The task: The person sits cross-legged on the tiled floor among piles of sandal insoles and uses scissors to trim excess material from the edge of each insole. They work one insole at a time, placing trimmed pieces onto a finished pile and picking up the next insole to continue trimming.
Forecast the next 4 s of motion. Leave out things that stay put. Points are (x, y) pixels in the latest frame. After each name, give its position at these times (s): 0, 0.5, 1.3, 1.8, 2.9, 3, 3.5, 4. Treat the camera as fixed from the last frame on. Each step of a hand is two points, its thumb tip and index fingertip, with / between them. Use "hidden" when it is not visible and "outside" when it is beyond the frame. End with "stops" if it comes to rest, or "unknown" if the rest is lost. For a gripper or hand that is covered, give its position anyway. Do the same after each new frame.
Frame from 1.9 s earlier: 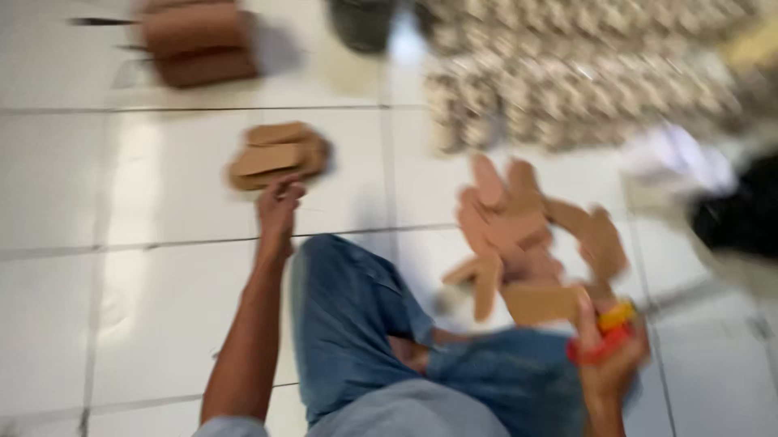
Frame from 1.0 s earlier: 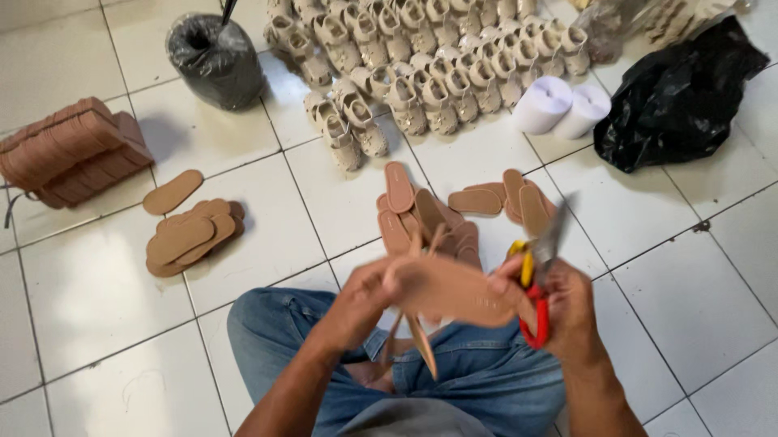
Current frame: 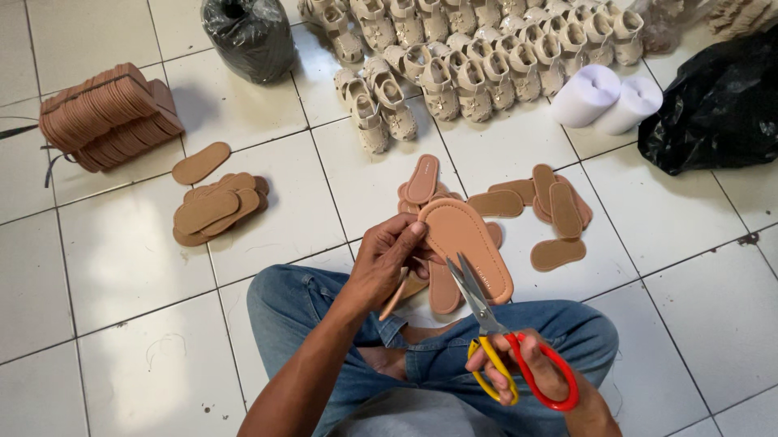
scissors with red and yellow handles: (496, 330) (494, 336) (498, 341) (483, 324) (502, 263) (514, 277) (499, 287) (478, 284)
tan sandal insole: (467, 249) (468, 264) (473, 258) (478, 260) (458, 248) (459, 238) (456, 230) (443, 207)
left hand: (418, 222)/(434, 232) (422, 235)/(439, 241) (420, 233)/(439, 235) (425, 238)/(441, 241) (436, 241)/(442, 247) (436, 227)/(439, 236) (432, 219)/(434, 231) (412, 205)/(417, 214)
right hand: (535, 340)/(474, 369) (539, 342)/(476, 375) (526, 357)/(480, 374) (521, 328)/(467, 364) (498, 277)/(477, 286) (517, 290)/(482, 292) (513, 291)/(487, 313) (460, 294)/(460, 291)

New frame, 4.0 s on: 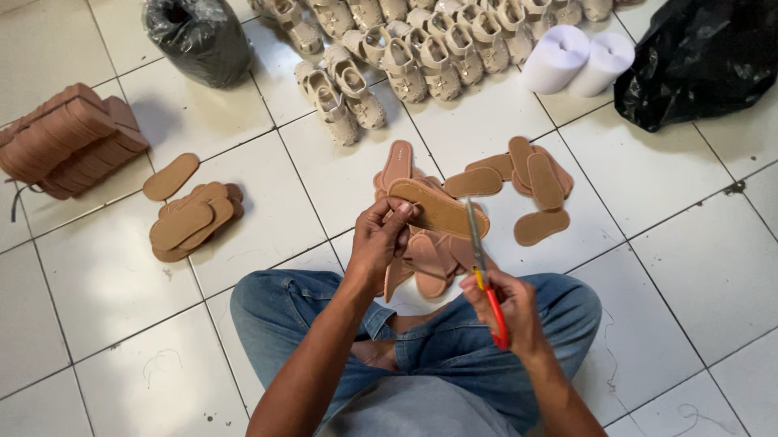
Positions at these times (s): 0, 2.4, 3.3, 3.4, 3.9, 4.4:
scissors with red and yellow handles: (484, 277) hidden (442, 162) (426, 157) (428, 214) (401, 213)
tan sandal insole: (439, 209) (78, 204) stops
tan sandal insole: hidden (474, 207) (383, 205) (365, 213) (307, 244) (326, 215)
left hand: (408, 207)/(413, 215) (146, 243)/(134, 228) (157, 342)/(134, 345) (138, 315)/(131, 309) (253, 263)/(271, 240) (268, 217)/(298, 218)
right hand: (467, 289)/(466, 285) (492, 175)/(500, 173) (417, 179)/(425, 174) (399, 186)/(407, 175) (375, 237)/(377, 219) (363, 226)/(373, 221)

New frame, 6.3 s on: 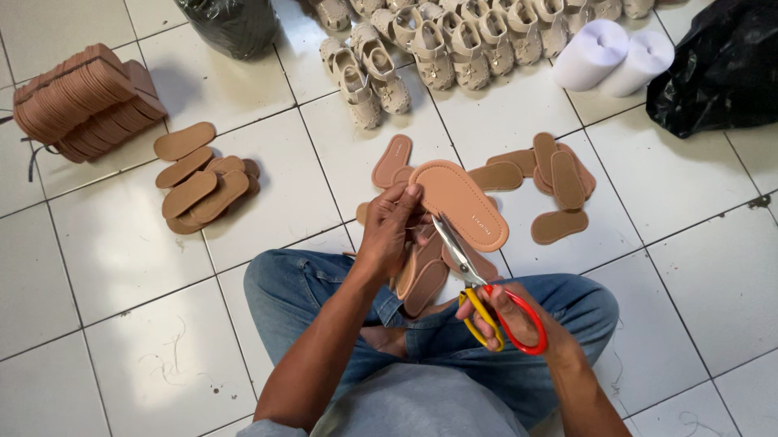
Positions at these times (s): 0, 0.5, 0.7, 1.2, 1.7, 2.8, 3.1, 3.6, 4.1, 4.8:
scissors with red and yellow handles: (479, 285) (500, 279) (529, 241) (513, 229) (509, 273) (513, 235) (556, 191) (490, 212) (473, 242) (537, 193)
tan sandal insole: (459, 205) (454, 207) (466, 225) (460, 224) (450, 209) (370, 182) (231, 164) (186, 157) stops
tan sandal insole: hidden hidden hidden hidden hidden (461, 247) (482, 238) (434, 228) (430, 253) (451, 158)
left hand: (413, 186)/(429, 193) (407, 187)/(426, 193) (423, 200)/(440, 201) (435, 227)/(447, 226) (438, 208)/(442, 217) (342, 189)/(349, 191) (194, 165)/(201, 168) (345, 212)/(338, 179) (417, 265)/(422, 257) (379, 139)/(396, 159)
right hand: (502, 289)/(463, 318) (519, 285)/(481, 301) (507, 252)/(505, 259) (505, 250)/(502, 269) (534, 284)/(503, 306) (489, 246)/(499, 241) (468, 211)/(475, 208) (466, 231)/(466, 226) (456, 253)/(461, 253) (497, 193)/(504, 178)

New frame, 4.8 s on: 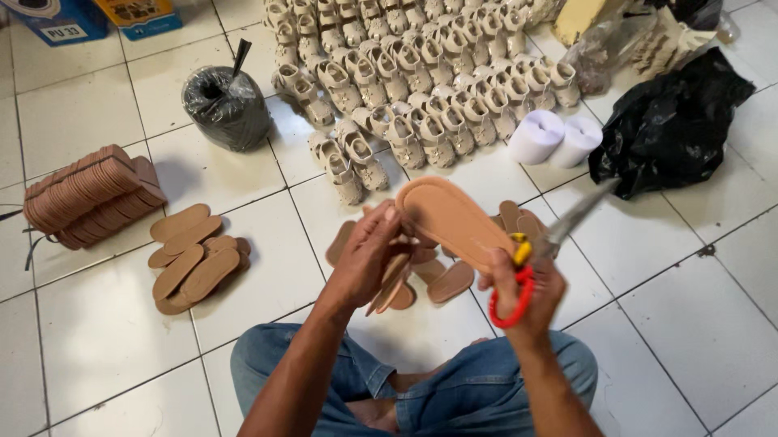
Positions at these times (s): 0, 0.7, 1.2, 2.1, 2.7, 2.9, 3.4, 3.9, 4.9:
scissors with red and yellow handles: (537, 251) (456, 343) (451, 339) (454, 343) (451, 330) (498, 315) (495, 291) (472, 303) (436, 333)
tan sandal insole: (457, 225) (421, 271) (420, 275) (425, 277) (423, 277) (422, 277) (432, 287) (427, 297) (416, 278)
left hand: (393, 211)/(408, 228) (385, 254)/(399, 258) (386, 254)/(401, 263) (389, 260)/(403, 268) (387, 261)/(401, 268) (386, 263)/(402, 268) (412, 295)/(419, 302) (405, 299)/(412, 299) (403, 285)/(406, 285)
right hand: (502, 254)/(506, 240) (487, 355)/(445, 376) (486, 340)/(441, 378) (482, 352)/(446, 381) (479, 332)/(447, 375) (491, 326)/(477, 331) (473, 305)/(472, 314) (466, 314)/(460, 327) (400, 362)/(418, 340)

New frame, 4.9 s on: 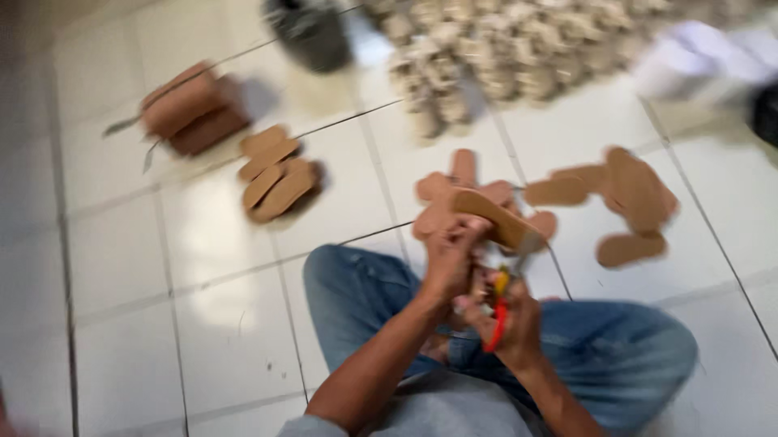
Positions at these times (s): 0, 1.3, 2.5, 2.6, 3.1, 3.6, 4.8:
scissors with red and yellow handles: (508, 282) (555, 267) (519, 317) (517, 314) (520, 312) (514, 309) (502, 292)
tan sandal insole: (496, 220) (276, 232) stops
tan sandal insole: hidden (489, 253) (490, 223) (491, 224) (495, 232) (492, 234) (491, 224)
left hand: (478, 226)/(481, 227) (454, 252)/(459, 243) (443, 197)/(461, 211) (444, 199)/(463, 214) (454, 203)/(471, 216) (448, 203)/(465, 217) (440, 203)/(457, 215)
right hand: (464, 304)/(486, 286) (523, 271)/(531, 265) (566, 330)/(506, 358) (563, 327)/(505, 357) (568, 319)/(510, 357) (554, 320)/(499, 349) (539, 297)/(496, 337)

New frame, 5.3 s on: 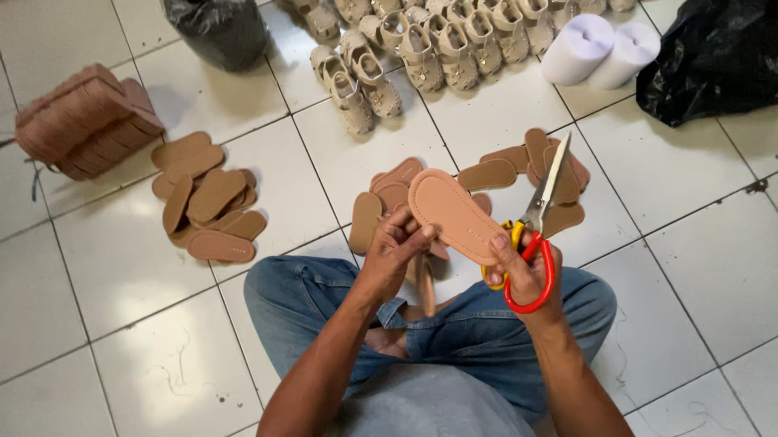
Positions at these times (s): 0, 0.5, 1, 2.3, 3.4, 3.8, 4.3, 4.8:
scissors with red and yellow handles: (530, 228) (504, 237) (498, 291) (496, 248) (486, 239) (517, 227) (471, 268) (471, 282)
tan sandal insole: (457, 217) (453, 234) (439, 231) (445, 226) (354, 216) (186, 189) (191, 207) (191, 207)
left hand: (430, 223)/(436, 224) (430, 245)/(438, 243) (425, 218)/(429, 227) (360, 184)/(369, 186) (340, 217)/(344, 216) (173, 200)/(176, 195) (323, 241)/(311, 228) (349, 242)/(345, 238)
right hand: (499, 238)/(495, 250) (496, 253)/(496, 274) (513, 304)/(483, 316) (473, 261)/(476, 267) (472, 245)/(474, 247) (467, 233)/(475, 229) (454, 281)/(465, 278) (449, 287)/(458, 279)

